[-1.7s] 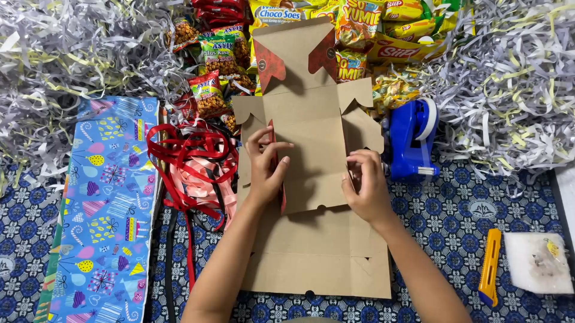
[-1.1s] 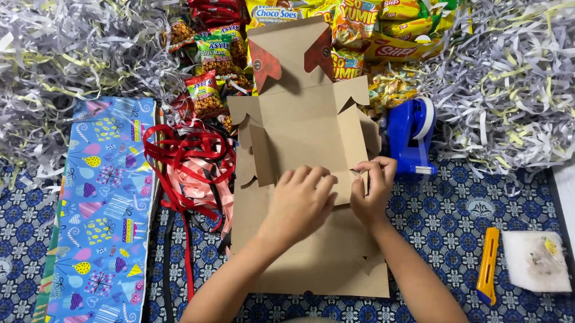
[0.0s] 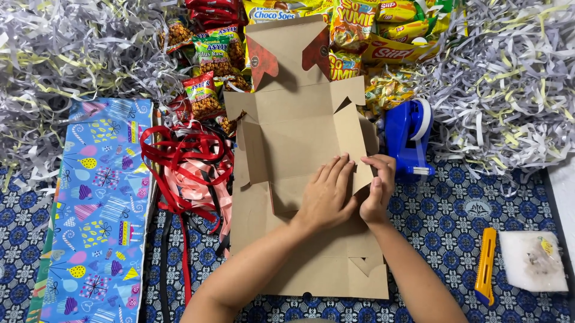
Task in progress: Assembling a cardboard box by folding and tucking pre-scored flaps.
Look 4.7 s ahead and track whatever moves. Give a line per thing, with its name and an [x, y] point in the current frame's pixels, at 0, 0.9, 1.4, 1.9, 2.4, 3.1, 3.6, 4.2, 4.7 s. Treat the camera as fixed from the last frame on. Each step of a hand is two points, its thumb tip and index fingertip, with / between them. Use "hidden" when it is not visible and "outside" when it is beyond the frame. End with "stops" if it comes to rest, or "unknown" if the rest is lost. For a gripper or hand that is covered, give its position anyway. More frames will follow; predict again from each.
left hand: [354, 200]/[352, 162] [357, 201]/[354, 159] [360, 205]/[345, 163] [364, 192]/[357, 162] [348, 176]/[356, 166] [251, 135]/[212, 116] [296, 156]/[289, 135] [266, 199]/[271, 176] [274, 190]/[276, 190]
right hand: [379, 176]/[363, 159] [367, 180]/[352, 170] [369, 192]/[368, 194] [367, 181]/[358, 175] [367, 170]/[357, 156] [364, 180]/[356, 174] [360, 179]/[357, 180] [363, 180]/[362, 180] [368, 179]/[366, 181]

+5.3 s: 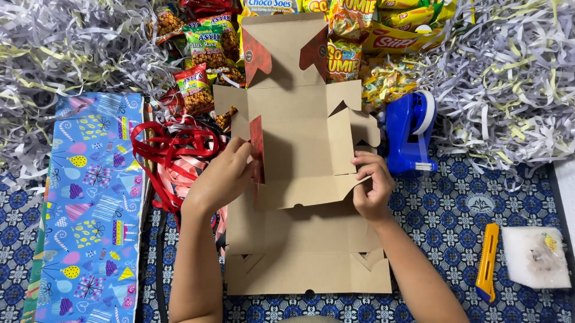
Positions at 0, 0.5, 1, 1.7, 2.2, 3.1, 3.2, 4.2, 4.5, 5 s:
left hand: [256, 167]/[254, 159] [261, 162]/[275, 153] [256, 143]/[244, 154] [331, 189]/[335, 157] [338, 184]/[350, 147] [328, 162]/[330, 148] [329, 162]/[330, 149] [334, 154]/[337, 141] [334, 152]/[330, 137] [333, 155]/[337, 146]
right hand: [365, 179]/[360, 183] [361, 181]/[357, 189] [361, 181]/[356, 186] [360, 177]/[355, 183] [352, 172]/[349, 170] [331, 174]/[333, 158] [337, 170]/[337, 155] [349, 164]/[350, 155] [349, 158]/[349, 152] [355, 149]/[357, 143]

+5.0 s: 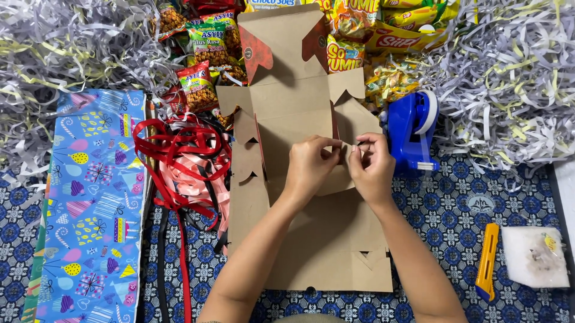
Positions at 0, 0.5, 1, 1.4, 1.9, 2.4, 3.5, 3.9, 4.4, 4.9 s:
left hand: [335, 153]/[340, 143] [332, 152]/[337, 142] [334, 150]/[336, 144] [340, 153]/[345, 148] [339, 151]/[333, 139] [340, 151]/[336, 139] [344, 152]/[343, 140] [346, 152]/[345, 141] [348, 157]/[350, 149] [345, 156]/[344, 147]
right hand: [357, 147]/[359, 141] [367, 174]/[341, 164] [365, 175]/[360, 174] [353, 163]/[349, 153] [354, 160]/[354, 156] [354, 161]/[359, 159] [354, 158]/[355, 161] [350, 153]/[351, 154] [355, 144]/[358, 148] [351, 146]/[350, 142]

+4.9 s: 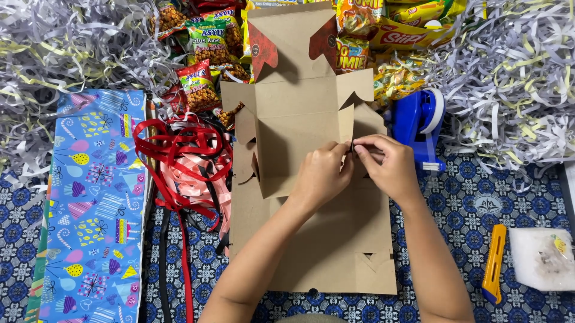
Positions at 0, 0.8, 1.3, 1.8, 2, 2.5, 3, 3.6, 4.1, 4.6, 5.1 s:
left hand: [349, 158]/[348, 148] [347, 152]/[339, 125] [300, 132]/[312, 114] [278, 118]/[274, 128] [297, 118]/[286, 129] [296, 120]/[289, 128] [302, 122]/[289, 127] [307, 127]/[297, 132] [311, 152]/[310, 129] [310, 151]/[304, 127] [311, 152]/[304, 129]
right hand: [356, 147]/[355, 143] [355, 139]/[353, 135] [371, 139]/[367, 126] [373, 126]/[368, 115] [371, 114]/[368, 104] [301, 178]/[302, 166] [321, 167]/[322, 163] [317, 173]/[307, 160] [322, 165]/[318, 161] [319, 164]/[319, 156] [319, 164]/[322, 158]

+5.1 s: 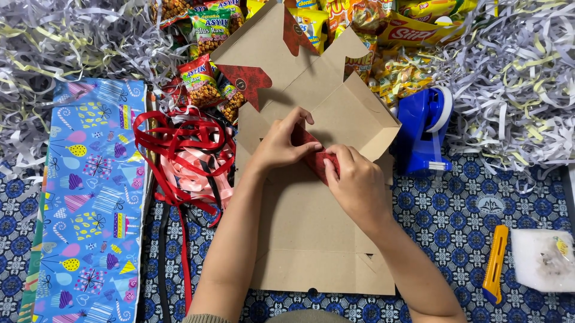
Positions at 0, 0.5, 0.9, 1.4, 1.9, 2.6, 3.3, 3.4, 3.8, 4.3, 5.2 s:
left hand: [317, 148]/[311, 124] [321, 149]/[317, 120] [311, 149]/[309, 114] [312, 148]/[312, 128] [309, 153]/[313, 123] [309, 163]/[310, 127] [310, 150]/[310, 129] stops
right hand: [326, 161]/[330, 154] [327, 163]/[330, 156] [327, 161]/[327, 154] [326, 162]/[324, 155] [323, 160]/[324, 155] [324, 162]/[323, 156] [320, 162]/[321, 159] [321, 162]/[323, 158] [325, 159]/[332, 158] [324, 159]/[335, 156] [332, 177]/[332, 172]

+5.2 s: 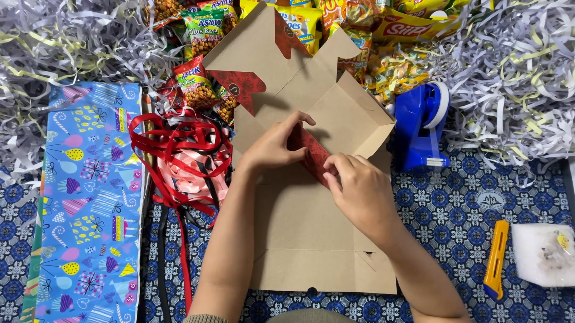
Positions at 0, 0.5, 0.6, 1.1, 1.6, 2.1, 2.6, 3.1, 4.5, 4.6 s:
brown cardboard box with red printed flaps: [306, 105] [306, 101] [305, 101] [304, 101] [304, 101] [309, 99] [321, 99] [315, 101] stops
left hand: [304, 151]/[312, 125] [298, 148]/[308, 131] [299, 149]/[309, 132] [303, 151]/[308, 133] [305, 148]/[309, 131] [319, 164]/[314, 129] [297, 152]/[315, 112] [287, 135]/[298, 109] [287, 137]/[300, 134] [282, 135]/[292, 132]
right hand: [329, 176]/[329, 171] [335, 167]/[332, 170] [335, 165]/[331, 168] [323, 158]/[333, 152] [336, 180]/[337, 164] [336, 179]/[334, 171] [326, 169]/[329, 163] [379, 142]/[378, 126] [370, 157]/[376, 140] [373, 154]/[378, 138]

